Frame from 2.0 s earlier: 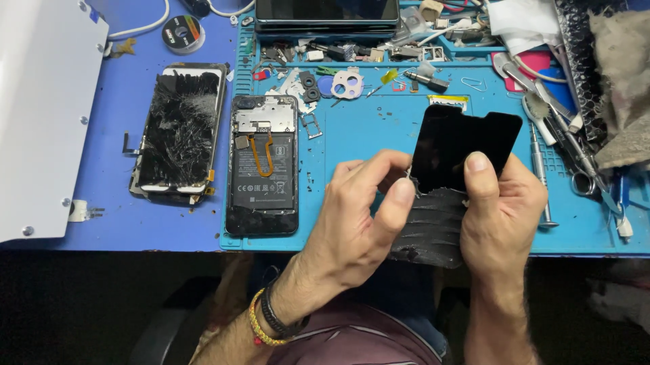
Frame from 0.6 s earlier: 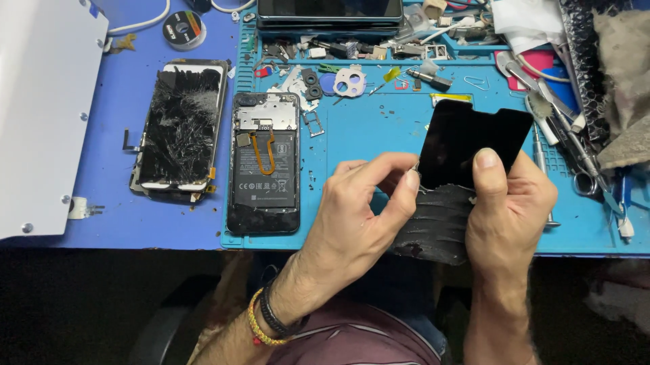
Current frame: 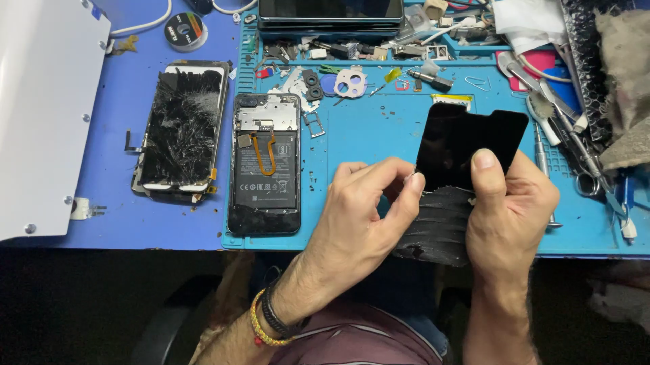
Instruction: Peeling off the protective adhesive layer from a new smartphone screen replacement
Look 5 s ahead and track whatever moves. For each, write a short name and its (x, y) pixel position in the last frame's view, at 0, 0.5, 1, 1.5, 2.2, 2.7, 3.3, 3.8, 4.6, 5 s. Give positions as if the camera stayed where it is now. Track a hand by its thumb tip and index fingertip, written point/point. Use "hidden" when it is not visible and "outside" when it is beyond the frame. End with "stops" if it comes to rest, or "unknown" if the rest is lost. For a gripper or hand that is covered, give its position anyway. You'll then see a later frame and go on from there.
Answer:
black notched smartphone screen with adhesive layer: (456, 185) (457, 185) (457, 185) (459, 186) (454, 187) (451, 187) (457, 185) (469, 180) (469, 177) (456, 173)
left hand: (421, 183)/(416, 195) (436, 177)/(407, 194) (415, 183)/(414, 188) (422, 179)/(416, 188) (423, 165)/(421, 182) (396, 161)/(414, 167) (393, 155)/(416, 177) (424, 184)/(434, 171) (407, 170)/(433, 159) (421, 166)/(410, 191)
right hand: (486, 152)/(484, 188) (487, 154)/(473, 175) (485, 156)/(474, 180) (489, 155)/(488, 194) (479, 159)/(466, 175) (481, 162)/(464, 177) (489, 159)/(475, 183) (505, 155)/(490, 177) (504, 151)/(483, 164) (448, 172)/(452, 155)

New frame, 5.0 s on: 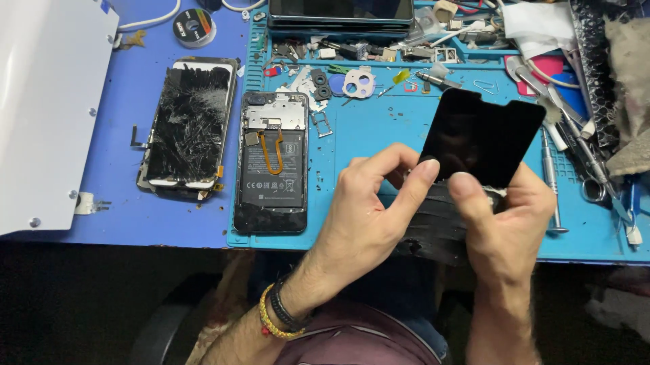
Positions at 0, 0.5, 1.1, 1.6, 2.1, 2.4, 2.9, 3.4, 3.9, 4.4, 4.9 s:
black notched smartphone screen with adhesive layer: (467, 176) (482, 177) (472, 173) (480, 175) (574, 175) (574, 170) (562, 161) (513, 166) (507, 162) (486, 154) (493, 158)
left hand: (434, 168)/(421, 193) (431, 182)/(440, 177) (431, 177)/(423, 186) (428, 173)/(407, 195) (388, 176)/(414, 170) (419, 165)/(421, 162) (420, 162)/(408, 158) (393, 176)/(403, 185) (460, 190)/(451, 168) (447, 189)/(436, 192) (447, 189)/(443, 188)
right hand: (458, 175)/(461, 158) (476, 160)/(485, 154) (464, 166)/(471, 181) (470, 161)/(487, 196) (601, 168)/(602, 133) (591, 167)/(590, 138) (570, 159)/(561, 195) (513, 158)/(512, 174) (550, 146)/(518, 127) (464, 155)/(481, 136) (464, 159)/(491, 136)

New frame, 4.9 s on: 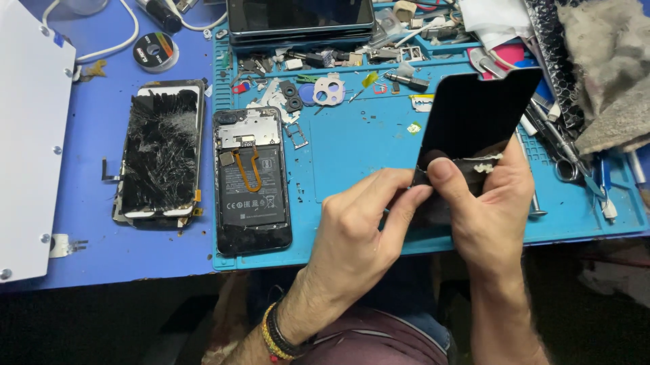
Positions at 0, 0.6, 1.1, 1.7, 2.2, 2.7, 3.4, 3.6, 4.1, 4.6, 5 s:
left hand: (423, 191)/(419, 190) (419, 189)/(412, 198) (417, 189)/(408, 195) (421, 193)/(418, 194) (423, 193)/(421, 192) (419, 190)/(416, 189) (420, 190)/(414, 178) (417, 189)/(411, 178) (417, 192)/(413, 184) (419, 191)/(414, 184) (415, 189)/(412, 178)
right hand: (438, 157)/(461, 132) (442, 159)/(453, 138) (450, 168)/(457, 148) (439, 170)/(449, 145) (441, 167)/(452, 142) (437, 165)/(449, 142) (441, 160)/(453, 125) (459, 162)/(455, 122) (455, 166)/(458, 137) (482, 167)/(461, 128) (461, 162)/(458, 117)

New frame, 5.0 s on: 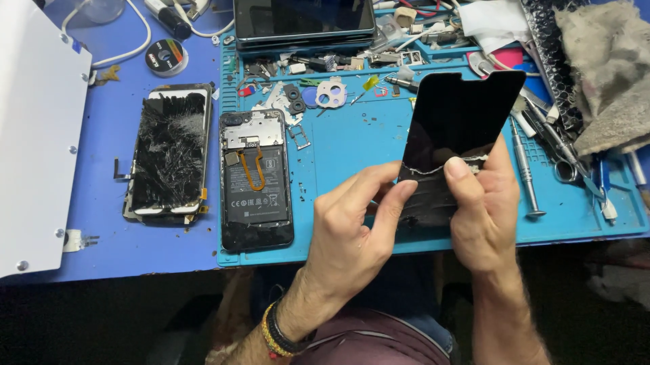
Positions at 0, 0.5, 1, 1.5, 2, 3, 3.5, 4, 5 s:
left hand: (410, 186)/(407, 176) (402, 184)/(410, 165) (402, 182)/(406, 173) (403, 183)/(407, 174) (398, 182)/(402, 177) (402, 185)/(403, 175) (399, 180)/(399, 174) (401, 184)/(403, 177) (394, 185)/(403, 172)
right hand: (455, 161)/(453, 118) (455, 165)/(449, 120) (452, 162)/(446, 120) (440, 170)/(442, 123) (433, 170)/(436, 128) (452, 169)/(437, 127) (447, 172)/(439, 125) (451, 166)/(441, 132) (447, 167)/(437, 144)

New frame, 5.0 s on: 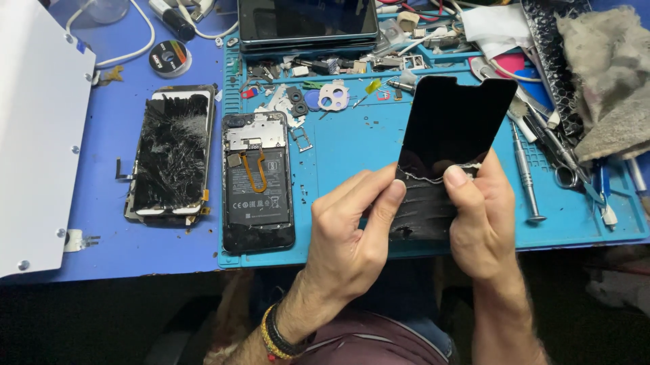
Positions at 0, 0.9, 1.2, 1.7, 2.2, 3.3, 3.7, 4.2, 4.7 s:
right hand: (452, 170)/(442, 147) (441, 168)/(441, 148) (455, 167)/(438, 148) (440, 174)/(432, 136) (442, 170)/(437, 131) (456, 161)/(436, 140) (454, 171)/(433, 144) stops

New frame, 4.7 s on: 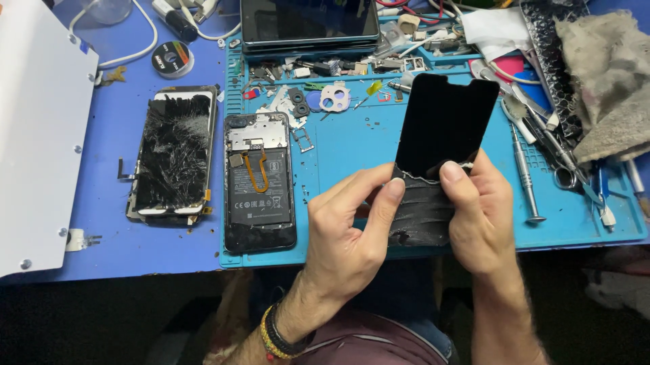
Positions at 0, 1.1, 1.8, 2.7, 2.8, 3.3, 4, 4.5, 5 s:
black notched smartphone screen with adhesive layer: (438, 161) (404, 166) (409, 172) (408, 177) (408, 175) (410, 179) (408, 176) (401, 173) (402, 173)
left hand: (399, 186)/(405, 181) (408, 185)/(387, 143) (397, 181)/(395, 178) (398, 179)/(394, 187) (396, 178)/(395, 184) (397, 183)/(389, 196) (399, 183)/(387, 196) (392, 179)/(371, 200) (393, 181)/(373, 201)
right hand: (448, 165)/(430, 148) (465, 168)/(436, 164) (452, 170)/(440, 203) (436, 176)/(428, 197) (440, 175)/(435, 202) (442, 179)/(451, 208) (457, 180)/(436, 204) (432, 166)/(421, 176) (429, 164)/(424, 185)

